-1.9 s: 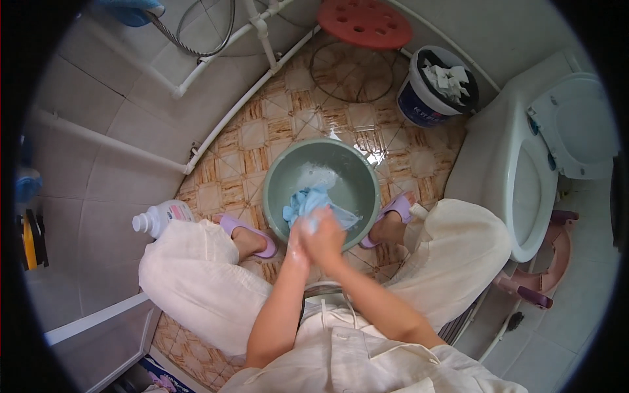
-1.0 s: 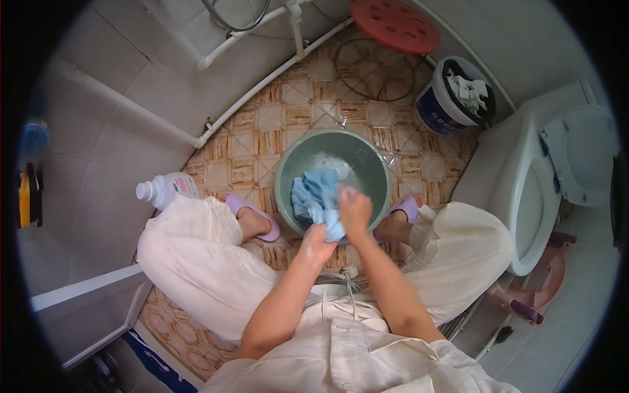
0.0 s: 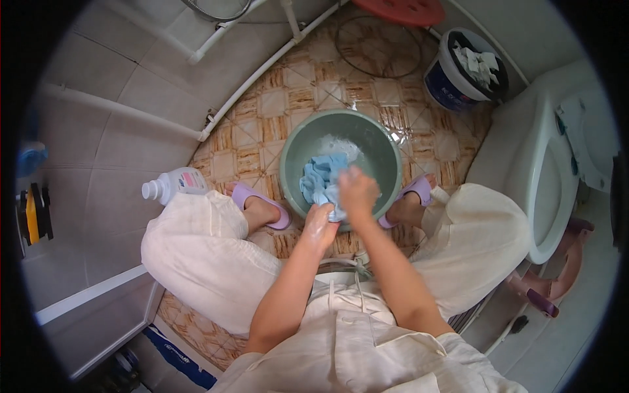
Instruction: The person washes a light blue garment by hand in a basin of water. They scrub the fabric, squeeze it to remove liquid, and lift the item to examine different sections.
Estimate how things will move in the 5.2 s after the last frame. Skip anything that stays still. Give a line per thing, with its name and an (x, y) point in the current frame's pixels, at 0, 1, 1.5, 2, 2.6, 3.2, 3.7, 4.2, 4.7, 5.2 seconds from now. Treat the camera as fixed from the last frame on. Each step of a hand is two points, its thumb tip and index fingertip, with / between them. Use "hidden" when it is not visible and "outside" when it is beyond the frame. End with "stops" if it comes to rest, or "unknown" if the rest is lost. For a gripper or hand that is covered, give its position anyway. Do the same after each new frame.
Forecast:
left hand: (335, 199)/(337, 190) (333, 199)/(334, 186) (302, 175)/(319, 174) (312, 198)/(324, 189) (317, 208)/(323, 194) (331, 206)/(330, 185) (313, 206)/(320, 186) (323, 199)/(323, 181) (318, 194)/(323, 181) (325, 197)/(336, 191)
right hand: (340, 177)/(346, 181) (364, 172)/(369, 167) (344, 173)/(343, 175) (315, 198)/(322, 185) (314, 195)/(323, 192) (334, 176)/(342, 178) (312, 190)/(320, 186) (342, 170)/(350, 176) (346, 176)/(348, 173) (331, 185)/(337, 183)

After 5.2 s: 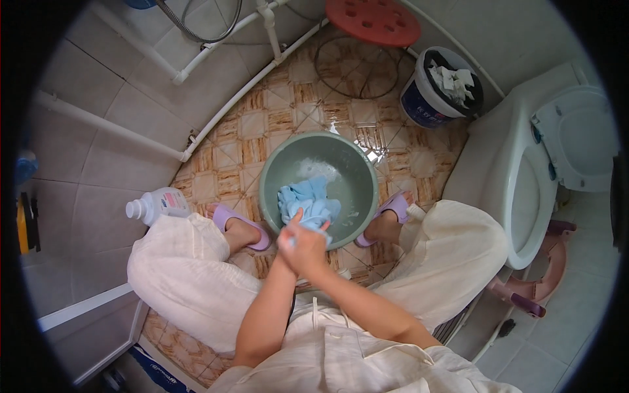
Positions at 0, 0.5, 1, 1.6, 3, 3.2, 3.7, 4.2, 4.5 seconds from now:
light blue garment: (308, 205) (303, 206) (306, 211) (300, 205) (306, 211) (295, 207) (298, 206) (293, 204) (297, 209)
left hand: (302, 219)/(312, 212) (303, 218)/(307, 208) (299, 209)/(305, 205) (312, 214)/(324, 206) (306, 210)/(317, 204) (306, 211)/(327, 203) (304, 218)/(312, 208) (308, 216)/(315, 209) (299, 206)/(312, 202)
right hand: (307, 207)/(312, 205) (317, 198)/(322, 202) (320, 207)/(312, 209) (305, 220)/(312, 215) (319, 220)/(327, 201) (310, 233)/(314, 217) (308, 225)/(312, 219) (303, 219)/(312, 209) (313, 214)/(318, 210)

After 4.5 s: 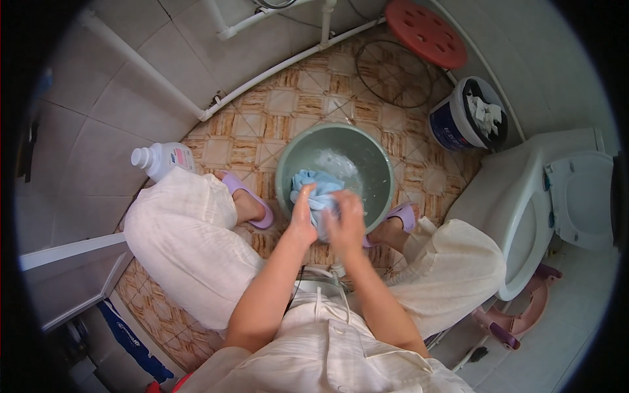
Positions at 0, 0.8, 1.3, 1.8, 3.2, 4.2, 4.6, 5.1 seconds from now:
light blue garment: (317, 195) (337, 192) (319, 193) (330, 199) (321, 194) (323, 197) (323, 193) (325, 202)
left hand: (319, 191)/(331, 190) (324, 196)/(328, 196) (320, 205)/(331, 192) (335, 220)/(336, 201) (326, 213)/(329, 202) (332, 203)/(344, 204) (317, 201)/(332, 204) (331, 197)/(344, 204)
right hand: (336, 202)/(340, 200) (371, 179)/(364, 180) (313, 213)/(321, 211) (353, 190)/(361, 186) (340, 194)/(342, 198) (336, 194)/(339, 199) (327, 194)/(334, 202) (333, 188)/(336, 197)

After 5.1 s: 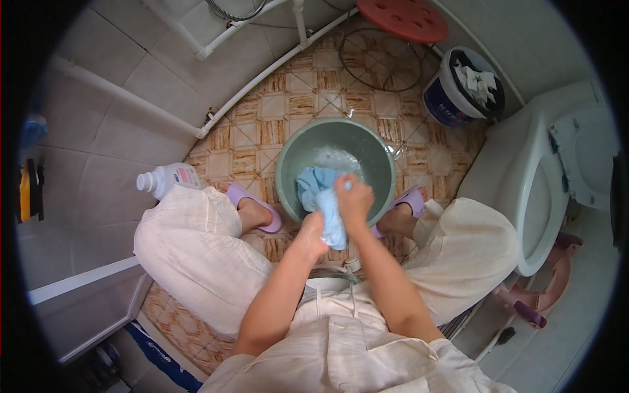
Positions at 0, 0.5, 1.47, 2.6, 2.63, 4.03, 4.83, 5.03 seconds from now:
left hand: (328, 193)/(342, 197) (292, 207)/(303, 207) (313, 202)/(329, 200) (287, 189)/(301, 185) (287, 194)/(302, 190) (285, 182)/(296, 181) (301, 198)/(308, 196) (302, 198)/(302, 191)
right hand: (327, 184)/(332, 192) (290, 208)/(300, 211) (308, 198)/(317, 202) (323, 194)/(322, 197) (312, 201)/(311, 205) (362, 169)/(352, 175) (373, 165)/(366, 174) (359, 183)/(358, 190)

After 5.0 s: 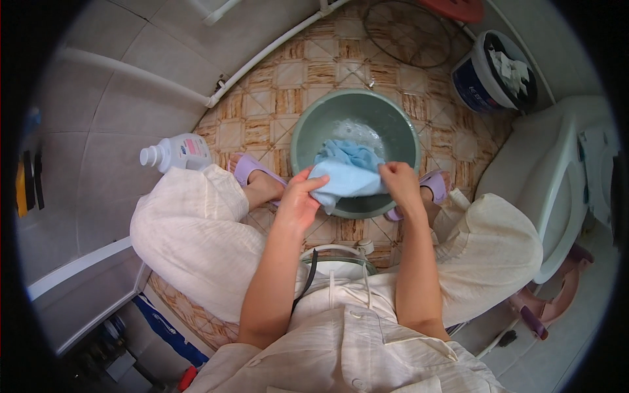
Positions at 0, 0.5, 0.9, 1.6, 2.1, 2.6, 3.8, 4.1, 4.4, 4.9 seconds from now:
left hand: (324, 175)/(324, 166) (327, 181)/(325, 177) (329, 172)/(341, 172) (329, 175)/(335, 160) (339, 177)/(354, 177) (349, 176)/(360, 181) (342, 174)/(353, 177) (339, 175)/(347, 182) (340, 178)/(350, 177) (321, 189)/(328, 189)
right hand: (386, 163)/(384, 170) (357, 179)/(354, 173) (372, 156)/(372, 149) (397, 150)/(383, 164) (326, 185)/(336, 196) (350, 161)/(352, 174) (343, 171)/(342, 180) (332, 172)/(338, 185) (337, 172)/(339, 182) (321, 183)/(324, 191)

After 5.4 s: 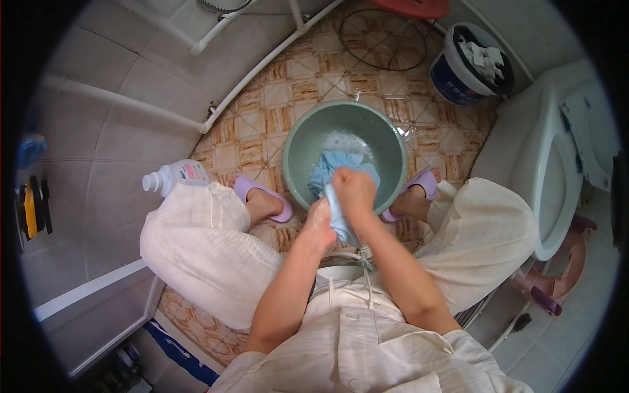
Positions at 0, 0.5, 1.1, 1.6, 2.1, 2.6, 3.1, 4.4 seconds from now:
light blue garment: (335, 184) (348, 174) (345, 173) (343, 182) (339, 186) (337, 179) (339, 175) (334, 178)
left hand: (334, 189)/(343, 191) (328, 190)/(341, 185) (338, 186)/(345, 186) (324, 187)/(335, 187) (311, 171)/(337, 163) (325, 174)/(336, 168) (348, 201)/(350, 187) (324, 189)/(343, 182)
right hand: (336, 180)/(337, 186) (324, 185)/(329, 195) (329, 182)/(331, 192) (311, 196)/(315, 201) (372, 160)/(371, 164) (345, 184)/(347, 181) (349, 171)/(356, 178) (321, 192)/(332, 200)

